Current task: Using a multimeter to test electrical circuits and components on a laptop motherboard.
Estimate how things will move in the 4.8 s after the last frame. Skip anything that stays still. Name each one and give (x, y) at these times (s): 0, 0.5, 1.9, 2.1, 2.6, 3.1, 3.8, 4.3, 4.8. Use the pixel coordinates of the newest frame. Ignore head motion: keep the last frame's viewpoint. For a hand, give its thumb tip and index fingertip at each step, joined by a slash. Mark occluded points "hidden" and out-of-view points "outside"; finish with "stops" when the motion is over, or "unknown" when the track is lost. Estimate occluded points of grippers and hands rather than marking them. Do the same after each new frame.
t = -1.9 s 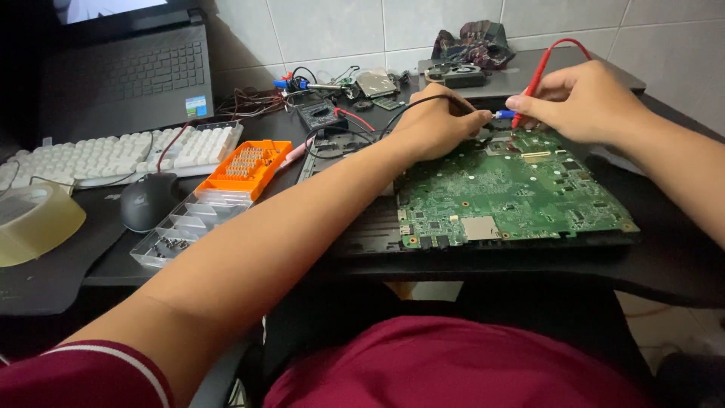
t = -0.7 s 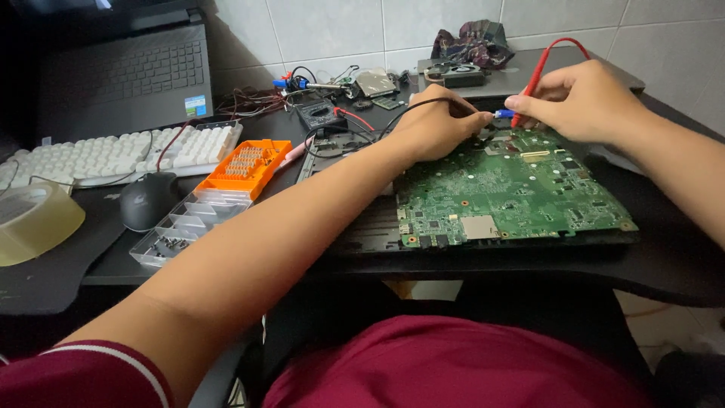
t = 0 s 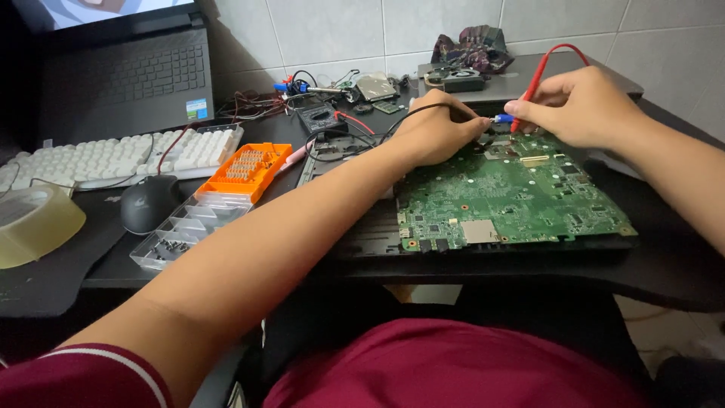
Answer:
red multimeter probe: (529, 95) (530, 95) (530, 95) (530, 95) (530, 95) (534, 94) (549, 87) (572, 94) (588, 92)
left hand: (492, 118)/(484, 133) (489, 119)/(483, 132) (484, 118)/(479, 133) (485, 118)/(479, 131) (480, 118)/(474, 127) (475, 119)/(470, 129) (496, 122)/(489, 138) (505, 128)/(495, 146) (510, 129)/(502, 143)
right hand: (506, 107)/(513, 121) (506, 106)/(513, 122) (508, 107)/(513, 121) (508, 107)/(515, 120) (507, 107)/(513, 121) (511, 108)/(521, 119) (522, 104)/(527, 117) (538, 119)/(539, 129) (556, 117)/(558, 128)

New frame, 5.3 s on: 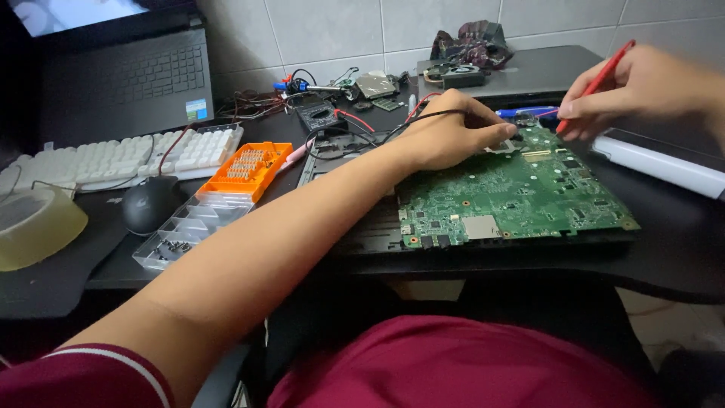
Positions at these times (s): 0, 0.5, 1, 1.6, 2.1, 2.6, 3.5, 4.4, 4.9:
red multimeter probe: (592, 87) (593, 92) (590, 96) (583, 96) (574, 98) (573, 98) (572, 99) (581, 97) (589, 97)
right hand: (561, 116)/(561, 129) (564, 120)/(561, 130) (561, 125)/(561, 136) (558, 127)/(552, 135) (547, 125)/(545, 139) (547, 125)/(542, 133) (543, 126)/(544, 141) (553, 127)/(552, 134) (558, 126)/(560, 140)

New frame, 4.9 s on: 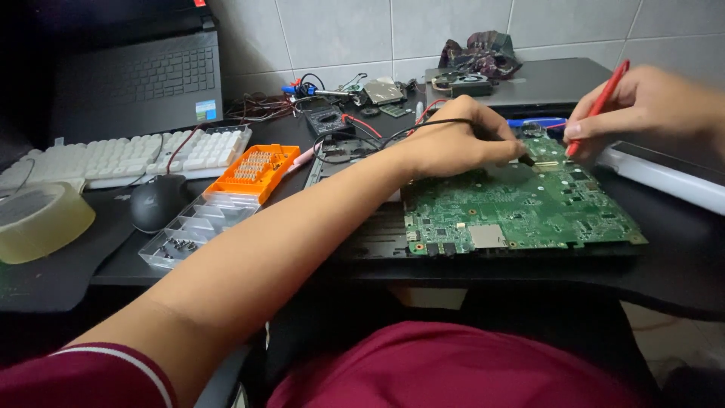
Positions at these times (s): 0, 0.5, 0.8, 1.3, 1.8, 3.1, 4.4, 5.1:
red multimeter probe: (596, 109) (602, 113) (606, 112) (609, 114) (610, 113) (606, 114) (619, 112) (613, 116)
black multimeter probe: (494, 137) (502, 136) (512, 141) (516, 145) (517, 146) (520, 149) (523, 150) (528, 155)
left hand: (524, 149)/(515, 163) (530, 150)/(525, 162) (544, 155)/(538, 167) (546, 160)/(546, 166) (546, 162)/(548, 165) (549, 164)/(552, 163) (554, 167)/(562, 164) (553, 174)/(567, 163)
right hand: (565, 136)/(566, 150) (574, 139)/(575, 153) (576, 139)/(579, 155) (577, 140)/(585, 160) (578, 138)/(586, 161) (579, 141)/(576, 153) (590, 138)/(593, 157) (585, 144)/(588, 164)

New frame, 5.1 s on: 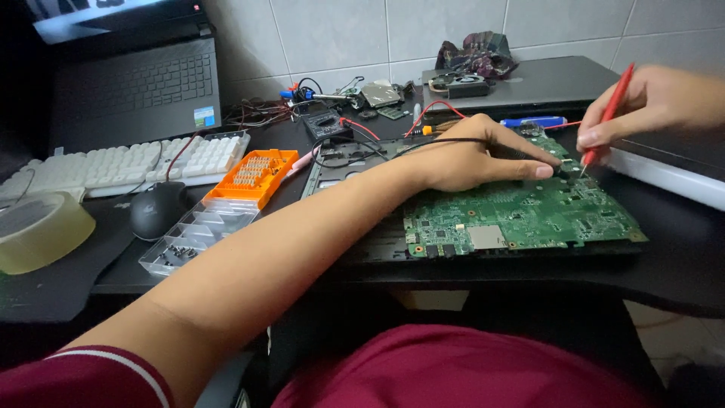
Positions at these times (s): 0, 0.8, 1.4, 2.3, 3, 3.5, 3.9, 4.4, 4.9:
red multimeter probe: (607, 116) (634, 131) (657, 149) (662, 166) (663, 167) (663, 167) (662, 167) (663, 168) (655, 167)
black multimeter probe: (523, 156) (520, 158) (530, 180) (535, 207) (536, 215) stops
left hand: (548, 175)/(562, 163) (544, 175)/(554, 166) (563, 191)/(558, 183) (570, 218)/(571, 203) (568, 230)/(570, 212) (568, 228)/(572, 212) (569, 230)/(573, 212) stops
right hand: (581, 144)/(585, 163) (594, 160)/(596, 161) (611, 164)/(608, 169) (620, 174)/(607, 181) (618, 175)/(606, 186) (618, 174)/(606, 184) (620, 175)/(605, 186) (619, 175)/(608, 186) (616, 174)/(601, 182)

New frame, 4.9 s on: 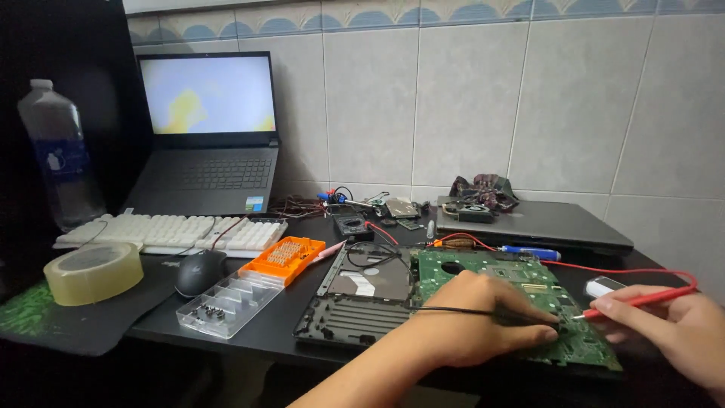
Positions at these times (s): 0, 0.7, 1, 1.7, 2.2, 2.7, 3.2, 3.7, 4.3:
red multimeter probe: (634, 303) (633, 303) (634, 301) (633, 302) (635, 303) (669, 329) outside (637, 357) (622, 317)
black multimeter probe: (524, 321) (524, 320) (522, 319) (522, 318) (524, 323) (537, 335) (534, 322) (532, 267) (504, 297)
left hand: (552, 336)/(556, 324) (548, 335)/(555, 323) (547, 334)/(553, 322) (547, 333)/(550, 323) (548, 339)/(552, 328) (570, 353)/(579, 350) (555, 335)/(578, 331) (547, 279)/(531, 304) (524, 303)/(533, 300)
right hand: (601, 303)/(590, 309) (600, 303)/(590, 310) (601, 303)/(591, 308) (602, 302)/(593, 306) (602, 303)/(593, 310) (640, 333)/(631, 339) outside (631, 345)/(622, 356) (603, 312)/(595, 320)

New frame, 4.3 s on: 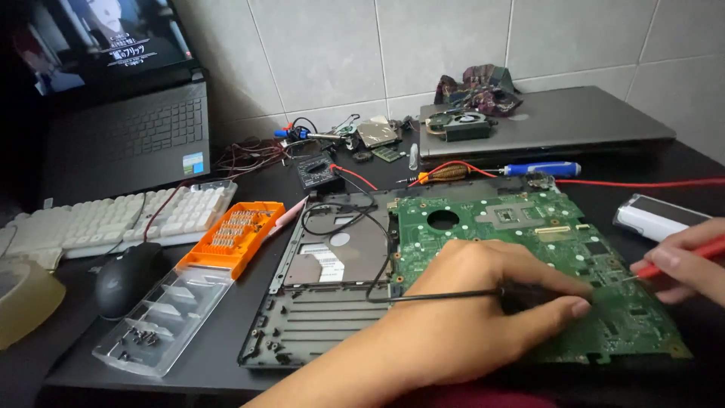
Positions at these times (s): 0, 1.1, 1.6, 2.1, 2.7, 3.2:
red multimeter probe: (685, 257) (695, 270) (697, 271) (692, 272) (697, 291) (698, 290)
black multimeter probe: (542, 295) (542, 310) (543, 310) (543, 323) (538, 320) (529, 323)
left hand: (579, 309)/(590, 295) (576, 330)/(588, 309) (572, 329)/(590, 308) (573, 342)/(591, 322) (579, 340)/(587, 326) (572, 346)/(568, 342)
right hand: (658, 253)/(644, 261) (661, 262)/(652, 274) (669, 262)/(653, 278) (664, 274)/(635, 278) (675, 278)/(664, 302) (663, 286)/(658, 314)

